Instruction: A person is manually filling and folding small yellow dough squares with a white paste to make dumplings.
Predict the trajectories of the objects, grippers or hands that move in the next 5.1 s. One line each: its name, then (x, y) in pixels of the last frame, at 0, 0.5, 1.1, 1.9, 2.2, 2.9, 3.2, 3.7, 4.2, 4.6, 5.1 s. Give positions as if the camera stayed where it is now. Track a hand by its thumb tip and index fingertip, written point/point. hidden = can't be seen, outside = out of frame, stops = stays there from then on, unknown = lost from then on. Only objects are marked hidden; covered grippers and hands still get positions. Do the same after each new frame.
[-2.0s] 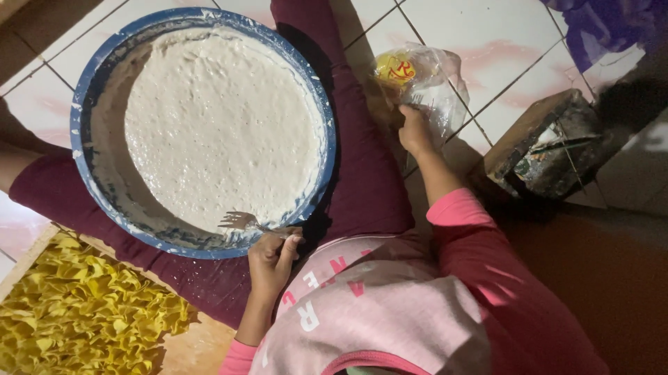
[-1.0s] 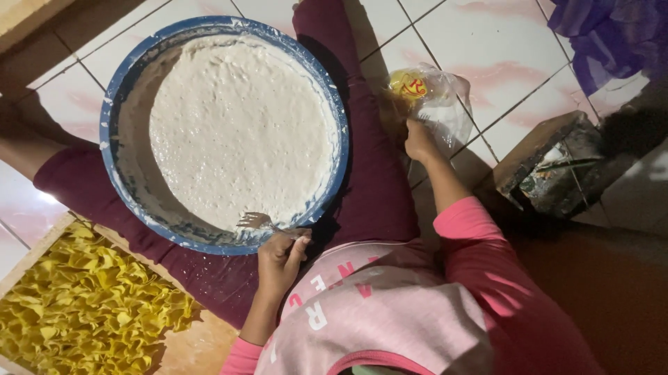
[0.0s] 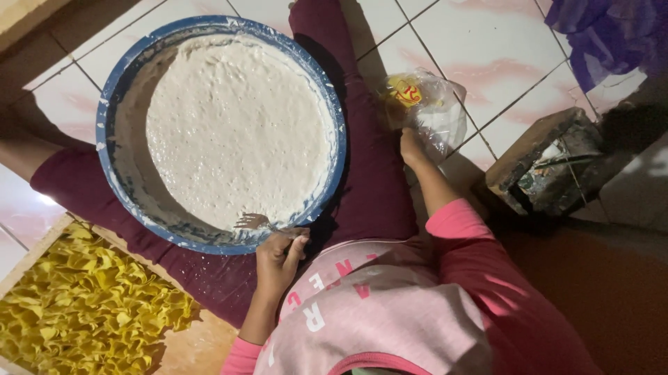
metal fork: (271, 226) (270, 228) (201, 283) (167, 311) (204, 269) (332, 136) (426, 110) (427, 104) (424, 94) (409, 84) (398, 72)
stack of yellow dough squares: hidden (405, 112) (310, 193) (208, 273) (195, 286) (220, 262) (227, 261) stops
yellow dumpling wrapper: hidden hidden hidden hidden hidden hidden (205, 284) (220, 266) (222, 260) stops
left hand: (306, 235)/(304, 256) (306, 237)/(304, 257) (247, 272)/(259, 278) (216, 297)/(231, 297) (249, 278)/(256, 282) (229, 273)/(228, 270) (199, 290)/(196, 284) (192, 284)/(206, 265) (212, 270)/(214, 264) stops
right hand: (403, 129)/(409, 130) (403, 123)/(407, 117) (319, 209)/(313, 200) (213, 270)/(209, 264) (211, 296)/(223, 290) (327, 152)/(323, 159) (414, 114)/(411, 105) (418, 107)/(416, 99) (408, 97)/(412, 96) (400, 91)/(401, 91) (390, 84)/(393, 84)

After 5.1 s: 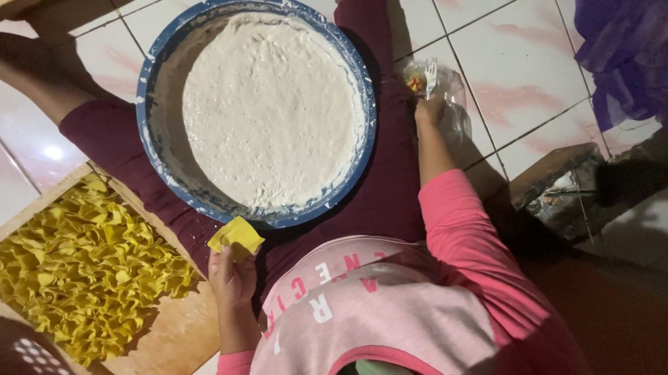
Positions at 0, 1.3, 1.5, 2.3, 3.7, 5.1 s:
metal fork: (429, 90) (362, 146) (269, 217) (257, 194) (311, 193) (269, 213)
small stack of yellow dough squares: hidden (329, 164) (251, 230) hidden hidden hidden
yellow dumpling wrapper: (236, 237) (212, 254) (171, 263) (206, 259) (220, 248) (236, 229)
left hand: (227, 249)/(228, 237) (195, 271)/(199, 265) (161, 291)/(159, 283) (186, 271)/(192, 264) (199, 257)/(209, 245) (206, 235)/(222, 222)
right hand: (420, 100)/(422, 101) (347, 165)/(352, 153) (274, 229)/(271, 224) (262, 197)/(255, 193) (309, 194)/(303, 195) (289, 208)/(274, 210)

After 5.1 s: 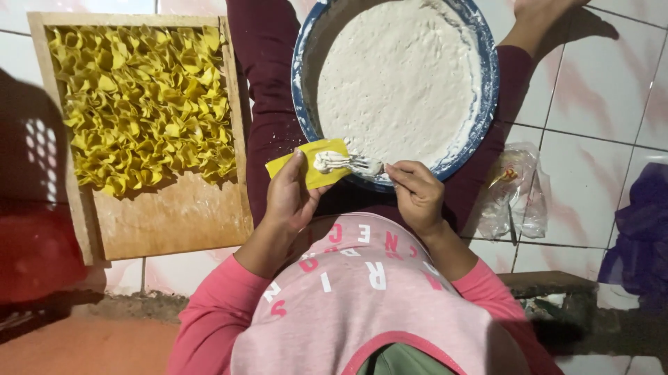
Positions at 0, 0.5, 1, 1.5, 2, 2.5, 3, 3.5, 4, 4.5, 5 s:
metal fork: (374, 167) (383, 181) (396, 175) (430, 156) (401, 175) (398, 176) (396, 172) (387, 178) (400, 157) (402, 156) (396, 155)
yellow dumpling wrapper: (324, 162) (347, 184) (367, 189) (364, 164) (373, 171) (367, 178) (371, 171) (369, 174) (372, 170) (373, 172) (380, 165)
left hand: (298, 151)/(314, 148) (332, 162)/(335, 171) (350, 161)/(346, 172) (336, 140)/(357, 142) (357, 148)/(379, 153) (354, 152)/(372, 147) (361, 165)/(364, 159) (364, 170)/(363, 163) (366, 164)/(367, 155) (366, 168)/(365, 159) (371, 169)/(368, 159)
right hand: (392, 174)/(384, 167) (400, 176)/(385, 178) (411, 172)/(404, 175) (416, 166)/(418, 152) (392, 175)/(388, 169) (389, 176)/(385, 177) (382, 176)/(380, 172) (378, 176)/(375, 177) (387, 170)/(389, 168) (382, 172)/(383, 165) (371, 177)/(379, 162)

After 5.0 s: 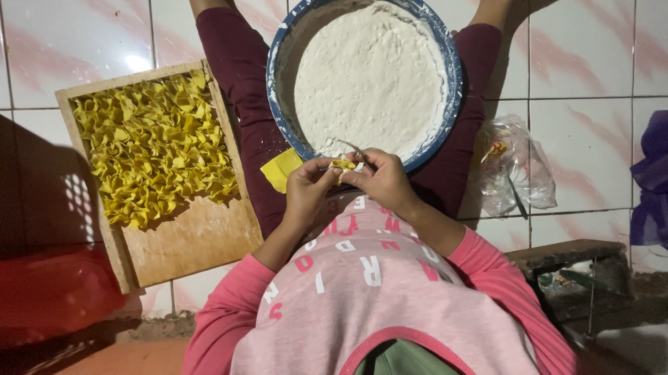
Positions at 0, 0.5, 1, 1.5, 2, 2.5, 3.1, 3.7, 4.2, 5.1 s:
metal fork: (360, 154) (352, 155) (352, 152) (355, 156) (354, 160) (368, 154) (365, 160) (374, 165) (353, 168) (338, 168)
yellow dumpling wrapper: (344, 166) (347, 165) (291, 167) (187, 215) (189, 204) (213, 202) stops
yellow dumpling wrapper: hidden hidden hidden hidden hidden hidden (289, 172) (255, 171) (290, 166) (294, 167)
left hand: (342, 172)/(338, 162) (345, 172)/(346, 157) (304, 173)/(302, 162) (195, 208)/(188, 211) (200, 198)/(197, 198) (270, 180)/(268, 174) (307, 183)/(304, 184) (238, 172)/(240, 170) (273, 161)/(275, 153) (272, 154)/(283, 155)
right hand: (340, 178)/(347, 163) (349, 162)/(350, 163) (351, 164)/(349, 158) (349, 168)/(348, 163) (345, 170)/(345, 165) (376, 162)/(369, 155) (369, 162)/(365, 168) (373, 166)/(370, 171) (358, 175)/(351, 169) (350, 167)/(341, 164)

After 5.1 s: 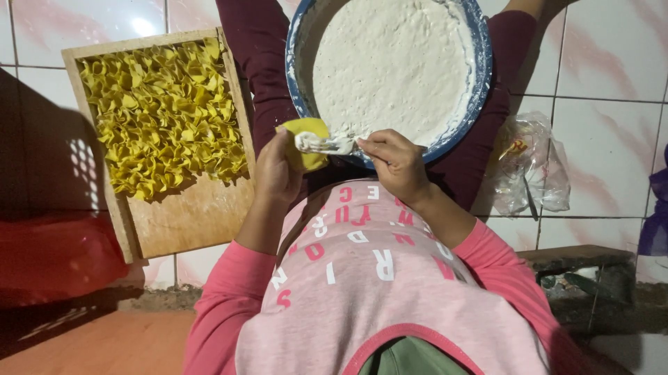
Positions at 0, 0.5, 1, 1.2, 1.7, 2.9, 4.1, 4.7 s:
metal fork: (353, 147) (361, 140) (350, 148) (349, 151) (360, 156) (358, 154) (356, 163) (354, 165)
yellow dumpling wrapper: (306, 144) (318, 152) (316, 139) (305, 135) (326, 149) (333, 166) (339, 169) (338, 169)
left hand: (283, 129)/(294, 131) (295, 134)/(309, 138) (286, 130)/(306, 128) (272, 129)/(292, 125) (295, 131)/(322, 124) (319, 139)/(344, 143) (338, 170)/(340, 156) (342, 170)/(343, 156)
right hand: (365, 148)/(356, 143) (376, 142)/(365, 138) (357, 152)/(348, 148) (356, 154)/(348, 150) (344, 165)/(342, 146) (344, 164)/(355, 163) (348, 164)/(347, 167) (352, 163)/(353, 172)

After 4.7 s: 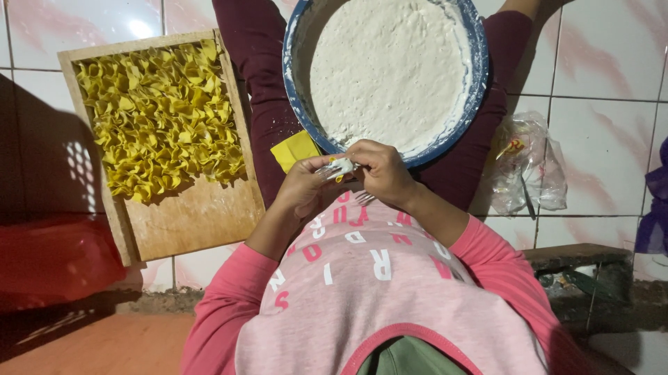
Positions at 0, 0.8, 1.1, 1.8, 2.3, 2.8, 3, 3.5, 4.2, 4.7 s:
metal fork: (353, 165) (367, 140) (369, 140) (358, 140) (362, 141) (393, 131) stops
yellow dumpling wrapper: (336, 169) (336, 156) (337, 152) (351, 149) (320, 156) (217, 174) (200, 191) (186, 188) (193, 179) (193, 179)
left hand: (340, 169)/(342, 156) (330, 158)/(333, 151) (334, 156)/(333, 146) (347, 169)/(347, 139) (329, 165)/(322, 145) (229, 174)/(217, 175) (208, 190)/(196, 193) (200, 182)/(193, 186) (208, 171)/(191, 164) (320, 163)/(313, 156)
right hand: (350, 163)/(351, 172) (353, 155)/(355, 152) (349, 151)/(351, 151) (356, 153)/(352, 147) (350, 154)/(351, 146) (386, 140)/(383, 136) stops

